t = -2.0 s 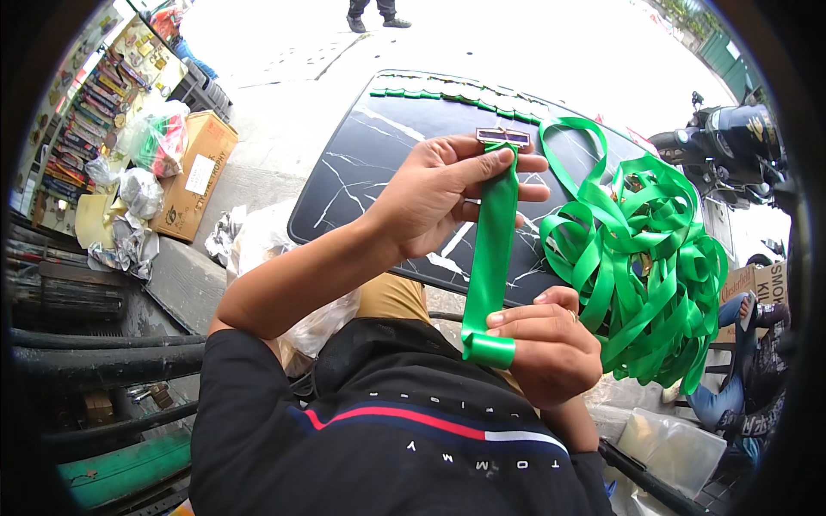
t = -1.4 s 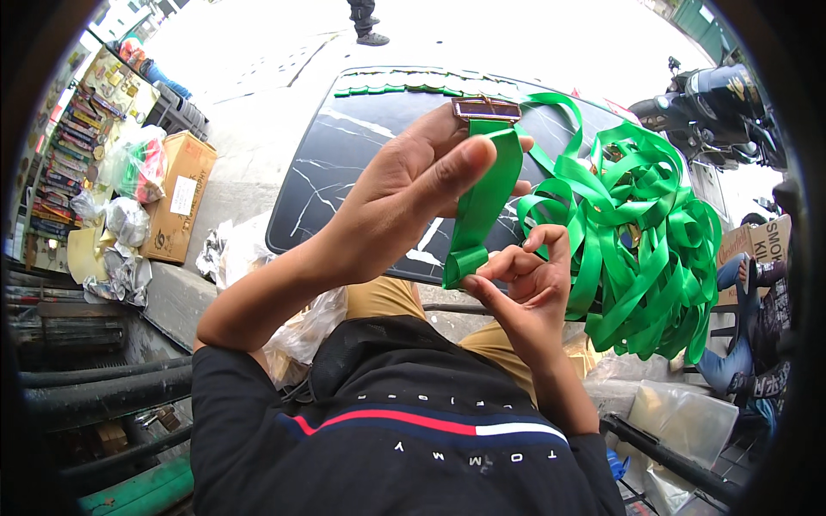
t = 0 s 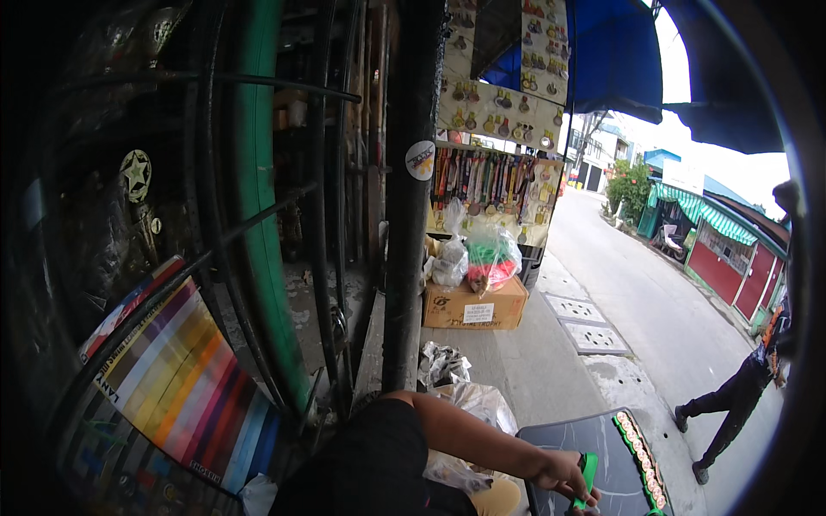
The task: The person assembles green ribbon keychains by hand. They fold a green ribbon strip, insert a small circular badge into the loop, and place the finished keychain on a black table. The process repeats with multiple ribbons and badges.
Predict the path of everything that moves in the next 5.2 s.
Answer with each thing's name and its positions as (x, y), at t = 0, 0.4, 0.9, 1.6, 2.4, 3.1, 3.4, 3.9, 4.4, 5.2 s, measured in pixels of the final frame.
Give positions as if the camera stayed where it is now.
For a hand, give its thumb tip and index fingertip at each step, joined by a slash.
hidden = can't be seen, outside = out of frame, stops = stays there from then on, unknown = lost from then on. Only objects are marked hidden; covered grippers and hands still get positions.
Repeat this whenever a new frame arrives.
medal with green ribbon: (587, 475) (590, 486) (588, 501) outside outside (606, 503) (597, 486) (596, 492) (604, 495) (619, 429)
left hand: (583, 496)/(593, 473) (587, 500)/(599, 482) (590, 509)/(599, 501) (608, 514)/outside outside outside (575, 505)/(618, 465) (569, 515)/(604, 490) outside (601, 441)/(604, 437)
right hand: outside/(583, 509) outside outside outside outside outside outside/(591, 502) outside/(594, 513) outside (618, 442)/(622, 439)

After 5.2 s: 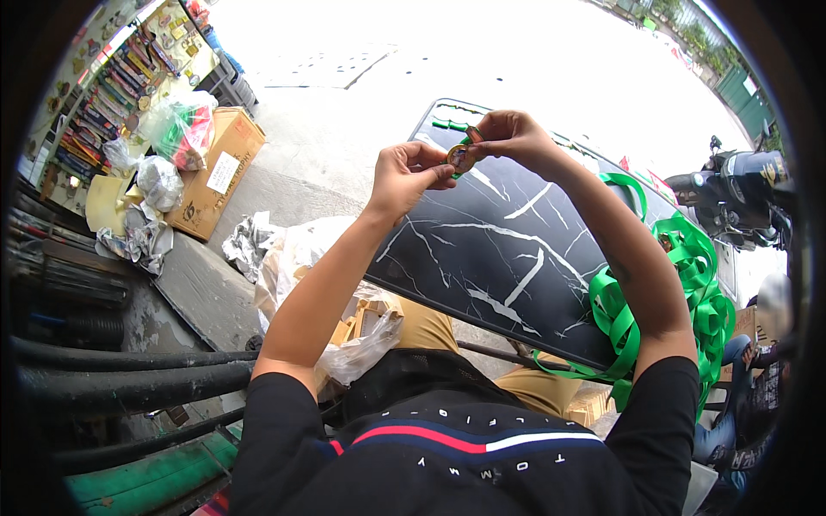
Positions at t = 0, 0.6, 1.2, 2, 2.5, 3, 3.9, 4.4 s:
medal with green ribbon: (462, 156) (439, 135) (445, 135) (437, 135) stops
medal with green ribbon: (626, 193) (626, 193) (626, 193) hidden hidden hidden (612, 238) (549, 296)
left hand: (451, 168)/(449, 159) (434, 155)/(431, 150) (453, 160)/(444, 147) (453, 154)/(438, 147) (474, 144)/(467, 137) (672, 328)/(683, 262) (624, 162)/(680, 211) (515, 284)/(491, 310)
right hand: (473, 149)/(474, 141) (440, 133)/(438, 125) (452, 124)/(450, 122) unknown

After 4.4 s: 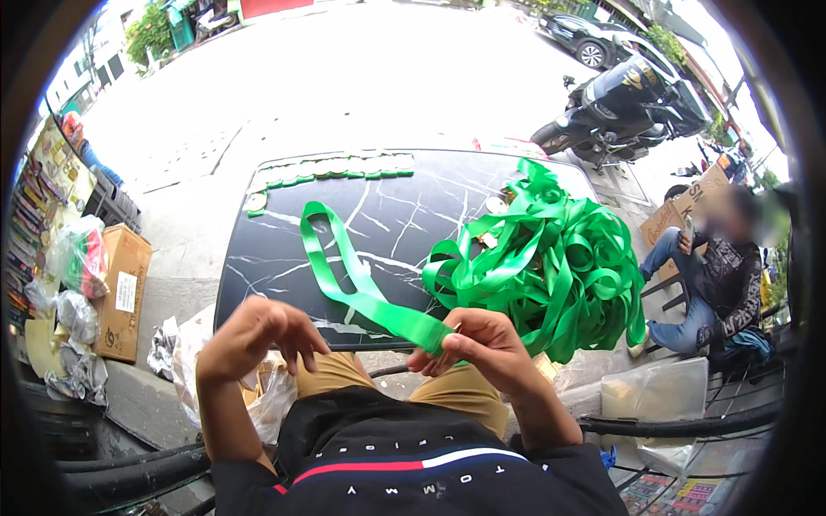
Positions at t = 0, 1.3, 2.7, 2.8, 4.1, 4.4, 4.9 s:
medal with green ribbon: (374, 299) (385, 335) (383, 324) (381, 326) (398, 400) (406, 384) hidden
left hand: (284, 305)/(323, 333) (390, 388)/(415, 386) (376, 339)/(385, 304) (368, 334)/(377, 297) (385, 424)/(396, 416) (384, 414)/(380, 406) (350, 396)/(327, 310)
right hand: (452, 341)/(433, 346) (405, 399)/(371, 386) (407, 365)/(396, 352) (406, 367)/(395, 354) (393, 408)/(380, 402) (403, 391)/(394, 383) (373, 348)/(362, 342)

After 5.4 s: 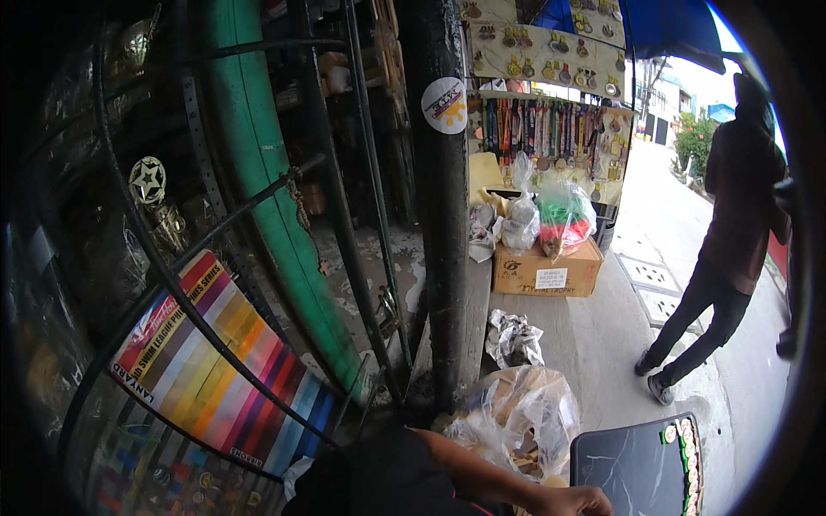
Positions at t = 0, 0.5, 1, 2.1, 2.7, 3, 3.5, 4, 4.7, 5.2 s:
medal with green ribbon: hidden hidden outside (556, 476) (565, 447) (571, 499) (572, 506) (561, 511) outside outside
left hand: outside outside outside (545, 406)/(563, 408) (581, 379)/(601, 373) (594, 494)/(623, 485) outside/(609, 510) (598, 508)/(613, 502) outside/(631, 502) outside

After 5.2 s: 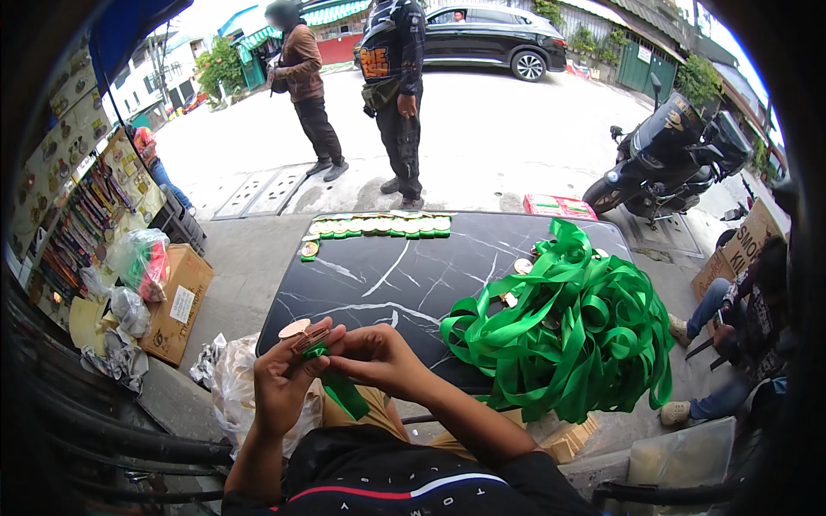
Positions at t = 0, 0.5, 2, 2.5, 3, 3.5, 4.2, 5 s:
medal with green ribbon: (325, 364) (303, 347) (330, 333) (357, 344) (369, 288) (364, 271) (344, 279) (345, 271)
left hand: (324, 355)/(325, 326) (288, 330)/(294, 303) (340, 271)/(361, 267) (378, 264)/(401, 268) (363, 249)/(385, 235) (368, 302)/(363, 227) (346, 268)/(341, 244) (351, 263)/(340, 235)
right hand: (331, 363)/(322, 363) (332, 381)/(325, 365) (357, 404)/(324, 397) (372, 412)/(342, 414) (387, 339)/(410, 296) (378, 326)/(403, 265) (370, 329)/(402, 259) (377, 320)/(398, 264)

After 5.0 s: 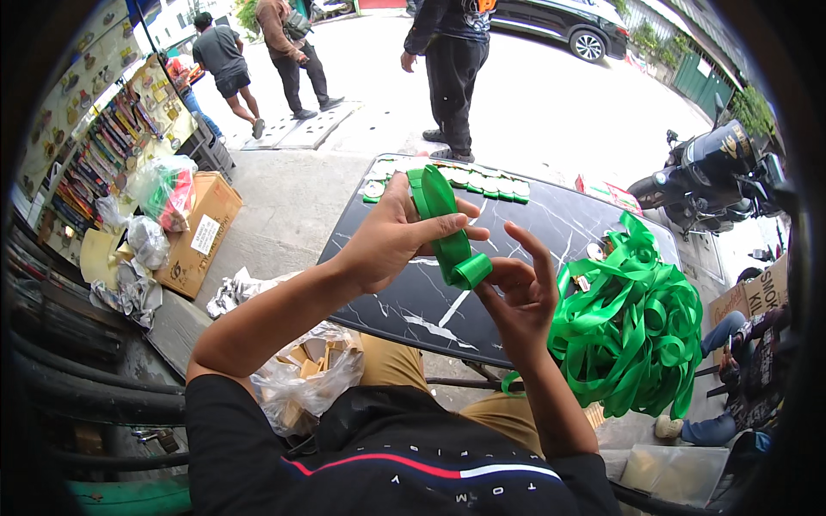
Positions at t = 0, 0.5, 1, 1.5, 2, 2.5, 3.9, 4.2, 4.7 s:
medal with green ribbon: (447, 226) (451, 256) (450, 227) (444, 216) (439, 219) (416, 221) (432, 297) (423, 301) (371, 316)
left hand: (462, 219)/(443, 183) (449, 212)/(445, 180) (487, 273)/(452, 155) (463, 247)/(448, 148) (458, 256)/(441, 155) (439, 241)/(390, 158) (432, 301)/(433, 269) (414, 284)/(424, 287) (372, 296)/(392, 296)
right hand: (473, 286)/(508, 229) (474, 306)/(513, 261) (472, 284)/(500, 227) (460, 285)/(491, 225) (459, 283)/(480, 233) (432, 278)/(461, 251) (460, 299)/(449, 297) (431, 306)/(418, 299) (395, 352)/(380, 349)

